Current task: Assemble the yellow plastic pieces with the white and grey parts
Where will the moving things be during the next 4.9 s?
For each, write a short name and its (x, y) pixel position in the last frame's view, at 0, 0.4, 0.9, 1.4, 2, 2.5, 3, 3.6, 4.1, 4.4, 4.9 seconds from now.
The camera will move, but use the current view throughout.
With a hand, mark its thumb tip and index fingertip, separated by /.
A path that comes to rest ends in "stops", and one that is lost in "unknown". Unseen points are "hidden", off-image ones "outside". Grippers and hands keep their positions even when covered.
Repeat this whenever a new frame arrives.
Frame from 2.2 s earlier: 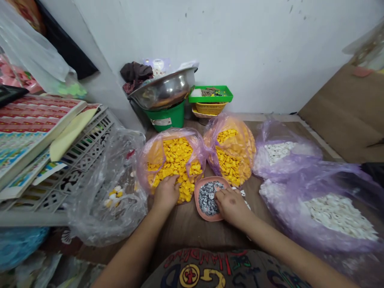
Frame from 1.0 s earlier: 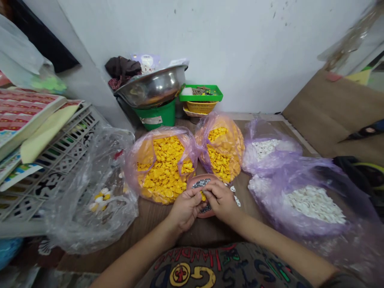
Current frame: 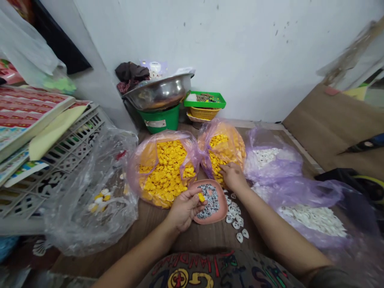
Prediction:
yellow plastic cover piece: hidden (226, 170) (204, 193) (202, 194) (201, 196) (200, 195) (211, 184) hidden hidden hidden (218, 192)
left hand: (202, 194)/(199, 190) (201, 193)/(198, 187) (204, 196)/(202, 188) (204, 196)/(203, 189) (203, 197)/(200, 187) (202, 196)/(199, 190) (201, 198)/(200, 190) (205, 199)/(204, 193) (205, 200)/(206, 194) (204, 200)/(207, 194) (202, 198)/(202, 190)
right hand: (221, 169)/(218, 170) (224, 171)/(221, 169) (203, 196)/(201, 194) (203, 197)/(198, 194) (197, 204)/(195, 194) (205, 197)/(197, 193) (213, 185)/(212, 180) (205, 197)/(202, 200) (207, 196)/(206, 202) (207, 197)/(204, 203) (212, 195)/(209, 187)

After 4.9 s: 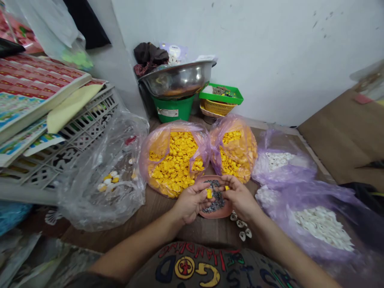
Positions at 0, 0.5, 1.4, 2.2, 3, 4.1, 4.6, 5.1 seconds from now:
yellow plastic cover piece: (227, 188) (222, 186) (217, 188) (214, 192) (213, 194) (212, 194) (212, 193) (218, 191)
right hand: (221, 190)/(218, 181) (220, 189)/(216, 182) (215, 190)/(210, 181) (216, 195)/(210, 186) (214, 197)/(207, 187) (213, 197)/(205, 188) (213, 198)/(204, 187) (215, 193)/(217, 193)

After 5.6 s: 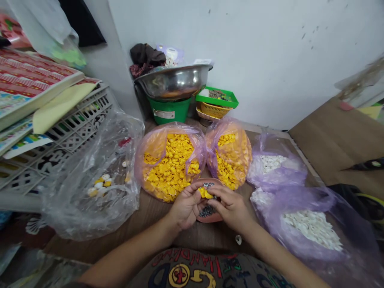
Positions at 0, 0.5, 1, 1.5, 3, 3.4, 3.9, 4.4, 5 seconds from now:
yellow plastic shell piece: (202, 192) (205, 193) (205, 193) (202, 196) (205, 193) (219, 193) (215, 190) stops
white plastic piece with holes: hidden hidden hidden hidden (231, 189) (227, 196) (219, 193) stops
left hand: (203, 192)/(202, 184) (206, 193)/(204, 185) (208, 192)/(207, 186) (206, 197)/(202, 186) (213, 196)/(209, 193) (222, 190)/(218, 192) (217, 188)/(214, 192) (217, 187)/(216, 191) (219, 192)/(217, 189)
right hand: (210, 197)/(205, 193) (209, 196)/(204, 191) (208, 195)/(203, 189) (201, 200)/(199, 192) (235, 194)/(228, 192) (226, 197)/(224, 192) (218, 195)/(218, 189) (219, 195)/(217, 192) (218, 195)/(214, 190)

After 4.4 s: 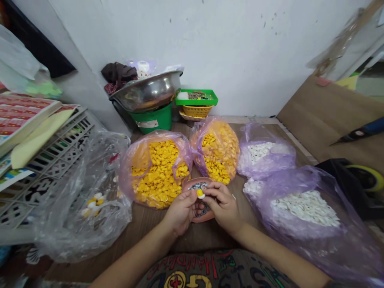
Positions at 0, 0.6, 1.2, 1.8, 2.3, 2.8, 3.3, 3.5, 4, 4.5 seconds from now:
yellow plastic shell piece: (200, 193) (199, 194) (198, 197) (214, 196) (224, 205) (211, 200) (210, 200) (210, 198) (209, 199) (203, 200)
white plastic cover piece: hidden hidden hidden hidden (229, 196) (215, 201) (215, 200) (214, 198) (212, 199) (208, 201)
left hand: (200, 189)/(202, 192) (203, 194)/(204, 190) (206, 196)/(201, 197) (221, 199)/(215, 192) (225, 204)/(224, 197) (211, 199)/(211, 194) (209, 197)/(210, 194) (210, 197)/(211, 193) (212, 198)/(210, 195) (212, 203)/(208, 196)
right hand: (205, 196)/(202, 194) (205, 196)/(200, 192) (204, 207)/(198, 197) (288, 192)/(281, 190) (233, 199)/(225, 193) (217, 200)/(211, 198) (214, 200)/(209, 195) (214, 200)/(210, 194) (211, 203)/(208, 196) (209, 204)/(208, 193)

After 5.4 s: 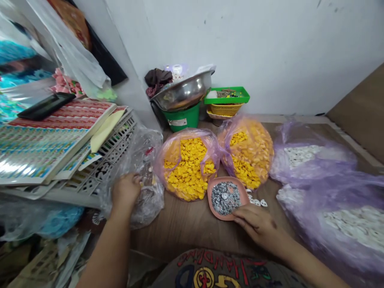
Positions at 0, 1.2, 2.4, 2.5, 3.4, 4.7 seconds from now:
yellow plastic shell piece: hidden (214, 193) (222, 199) (222, 199) (221, 198) (217, 193)
left hand: (142, 176)/(141, 175) (217, 197)/(213, 183) (225, 197)/(224, 191) (224, 197)/(223, 192) (223, 195)/(223, 193) (220, 192)/(216, 187)
right hand: (237, 216)/(231, 216) (232, 194)/(230, 195) (226, 194)/(220, 196) (226, 195)/(219, 195) (226, 195)/(217, 194) (242, 172)/(239, 175)

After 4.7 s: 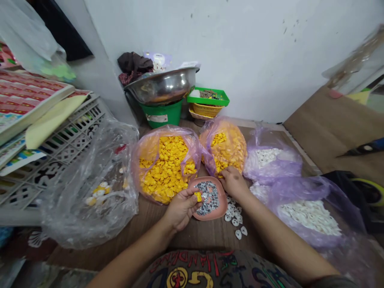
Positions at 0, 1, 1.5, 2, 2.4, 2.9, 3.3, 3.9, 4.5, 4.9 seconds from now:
yellow plastic shell piece: (198, 197) (196, 193) (196, 195) (195, 196) (197, 200) (201, 197) (199, 195) (210, 200) stops
yellow plastic cover piece: (221, 176) (203, 192) (199, 193) (196, 195) (198, 197) (202, 196) hidden hidden hidden hidden
white plastic piece with holes: hidden hidden hidden hidden hidden hidden hidden (221, 196) (210, 196) (210, 199)
left hand: (200, 195)/(197, 191) (198, 194)/(193, 187) (199, 198)/(193, 188) (202, 199)/(195, 190) (201, 203)/(195, 193) (206, 201)/(201, 192) (202, 194)/(198, 190) (215, 204)/(210, 195) (209, 200)/(206, 192) (210, 201)/(207, 194)
right hand: (220, 174)/(218, 177) (203, 195)/(200, 191) (202, 197)/(197, 193) (202, 197)/(194, 196) (199, 202)/(193, 196) (202, 202)/(196, 196) (238, 194)/(229, 193) (221, 196)/(215, 193) (209, 201)/(204, 193) (207, 201)/(201, 194)

